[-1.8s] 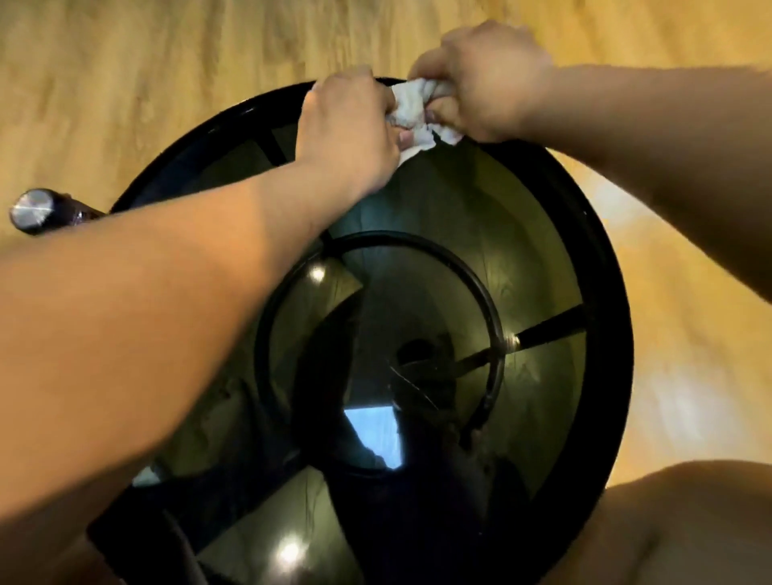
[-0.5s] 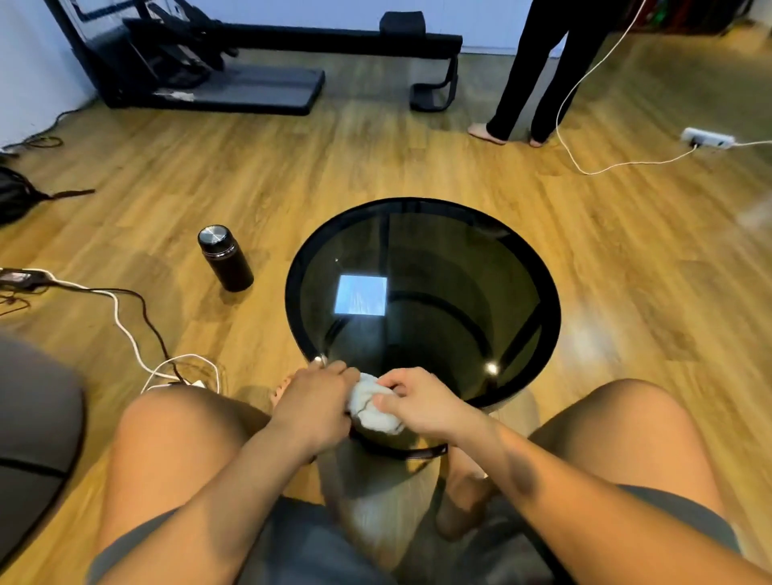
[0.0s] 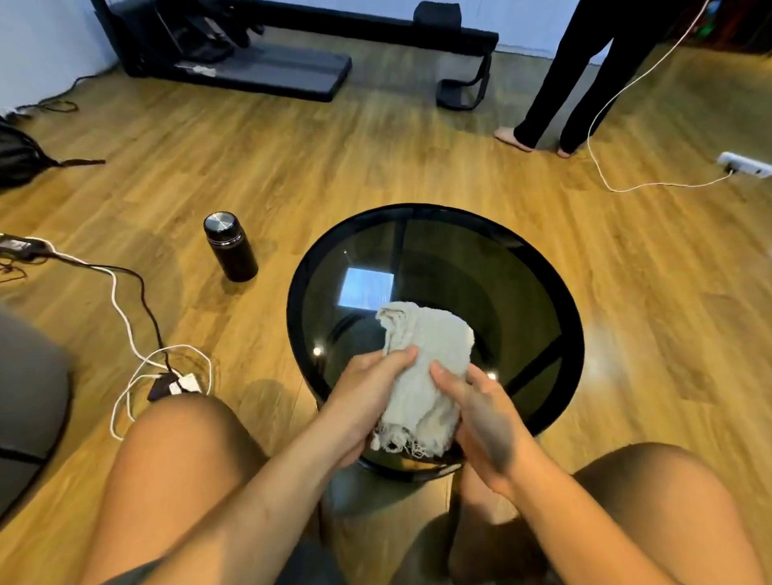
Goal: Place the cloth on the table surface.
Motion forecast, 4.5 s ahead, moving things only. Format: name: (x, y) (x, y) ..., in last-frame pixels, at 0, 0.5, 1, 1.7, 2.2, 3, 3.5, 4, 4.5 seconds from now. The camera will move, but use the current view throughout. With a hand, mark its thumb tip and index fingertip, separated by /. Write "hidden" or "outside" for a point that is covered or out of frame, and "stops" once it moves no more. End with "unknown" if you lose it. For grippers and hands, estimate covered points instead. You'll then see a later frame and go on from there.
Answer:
white cloth: (422, 376) (442, 197) (323, 275) (299, 251) (371, 211) (362, 211) (517, 245) (433, 221) (470, 207)
left hand: (420, 354)/(430, 360) (305, 241)/(318, 249) (265, 257)/(295, 255) (257, 304)/(268, 302) (272, 281)/(280, 299) (326, 194)/(315, 191) (420, 197)/(408, 197) (413, 201)/(399, 193) (416, 212)/(403, 199)
right hand: (429, 367)/(422, 355) (437, 198)/(445, 194) (345, 282)/(333, 276) (289, 267)/(296, 273) (331, 201)/(355, 219) (350, 210)/(362, 224) (507, 223)/(529, 248) (412, 196)/(425, 210) (459, 200)/(464, 219)

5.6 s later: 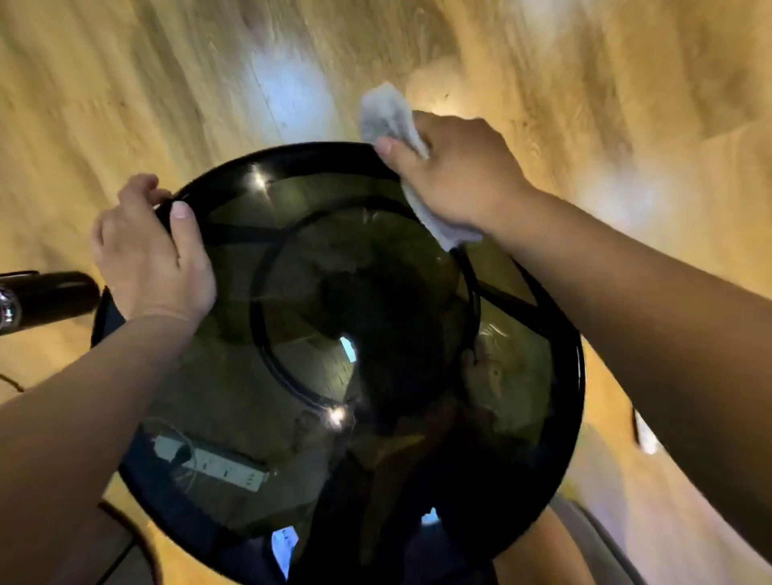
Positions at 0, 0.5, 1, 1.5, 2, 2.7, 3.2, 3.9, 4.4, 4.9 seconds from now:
white cloth: (404, 151) (515, 195) (588, 447) (537, 251) (561, 444) (460, 579) (540, 495) outside (95, 539) (166, 521)
left hand: (171, 203)/(141, 180) (519, 187)/(503, 137) (493, 154)/(460, 124) (495, 155)/(467, 128) (554, 303)/(553, 252) (464, 449)/(542, 342) (462, 446)/(542, 346) (142, 425)/(99, 357) outside/(128, 551) outside/(259, 574)
right hand: (405, 155)/(430, 185) (505, 210)/(498, 216) (576, 414)/(567, 391) (535, 258)/(532, 243) (567, 419)/(563, 397) (468, 575)/(480, 549) (534, 519)/(522, 487) outside/(261, 584) (66, 548)/(75, 532) outside/(248, 551)

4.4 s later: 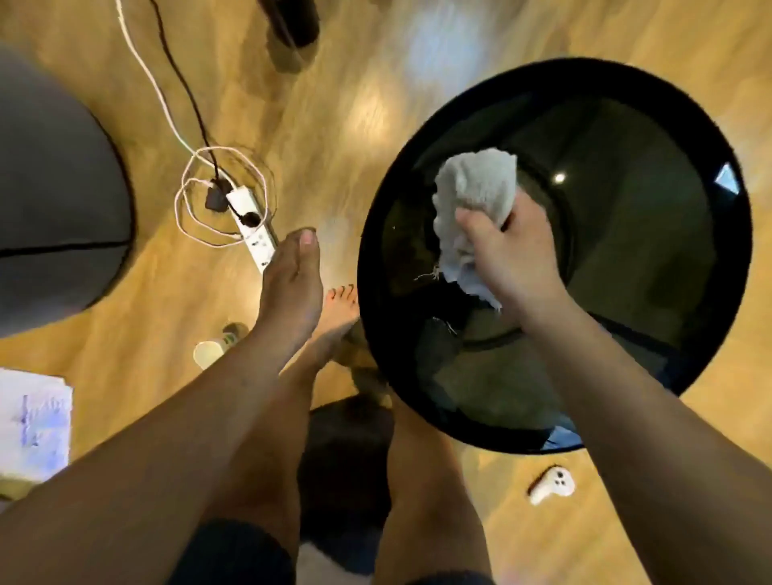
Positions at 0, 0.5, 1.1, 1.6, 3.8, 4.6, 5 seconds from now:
white cloth: (473, 211) (360, 247) (459, 102) (425, 189) (436, 381) (476, 414) (695, 268)
left hand: (305, 230)/(327, 239) (288, 348)/(347, 342) (282, 258)/(335, 265) (369, 176)/(390, 171) (442, 259)/(447, 200) (479, 314)/(501, 264) (486, 331)/(510, 284)
right hand: (453, 198)/(449, 194) (355, 342)/(377, 319) (385, 151)/(415, 141) (444, 225)/(433, 192) (449, 421)/(437, 396) (499, 401)/(504, 380) (657, 291)/(652, 290)

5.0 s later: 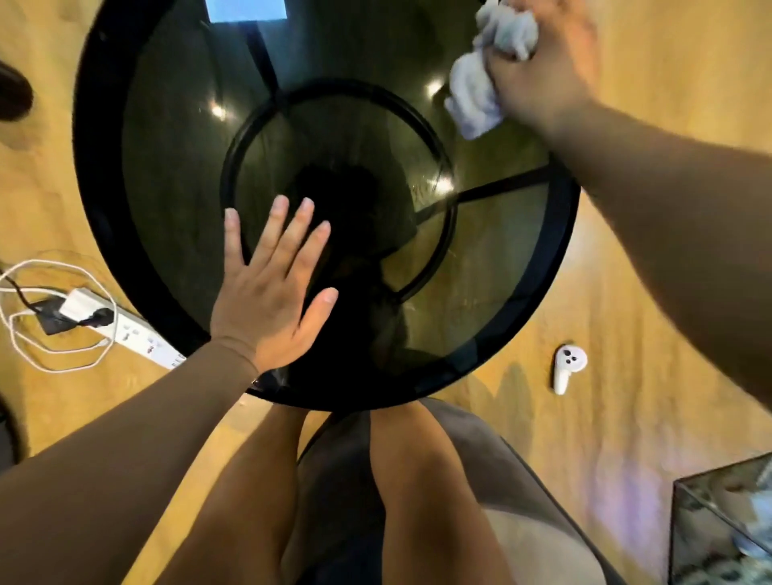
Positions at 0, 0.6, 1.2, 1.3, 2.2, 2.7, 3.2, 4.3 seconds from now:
white cloth: (489, 72) (533, 150) (472, 287) (425, 341) (370, 570) (392, 582) (451, 581) outside
left hand: (327, 285)/(314, 219) (329, 285)/(317, 221) (288, 323)/(265, 271) (282, 386)/(257, 331) outside outside outside outside
right hand: (472, 124)/(473, 127) (514, 180)/(518, 131) (484, 295)/(493, 273) (440, 350)/(449, 336) (388, 564)/(396, 528) (545, 545)/(562, 486) (684, 521)/(662, 489) outside/(301, 450)

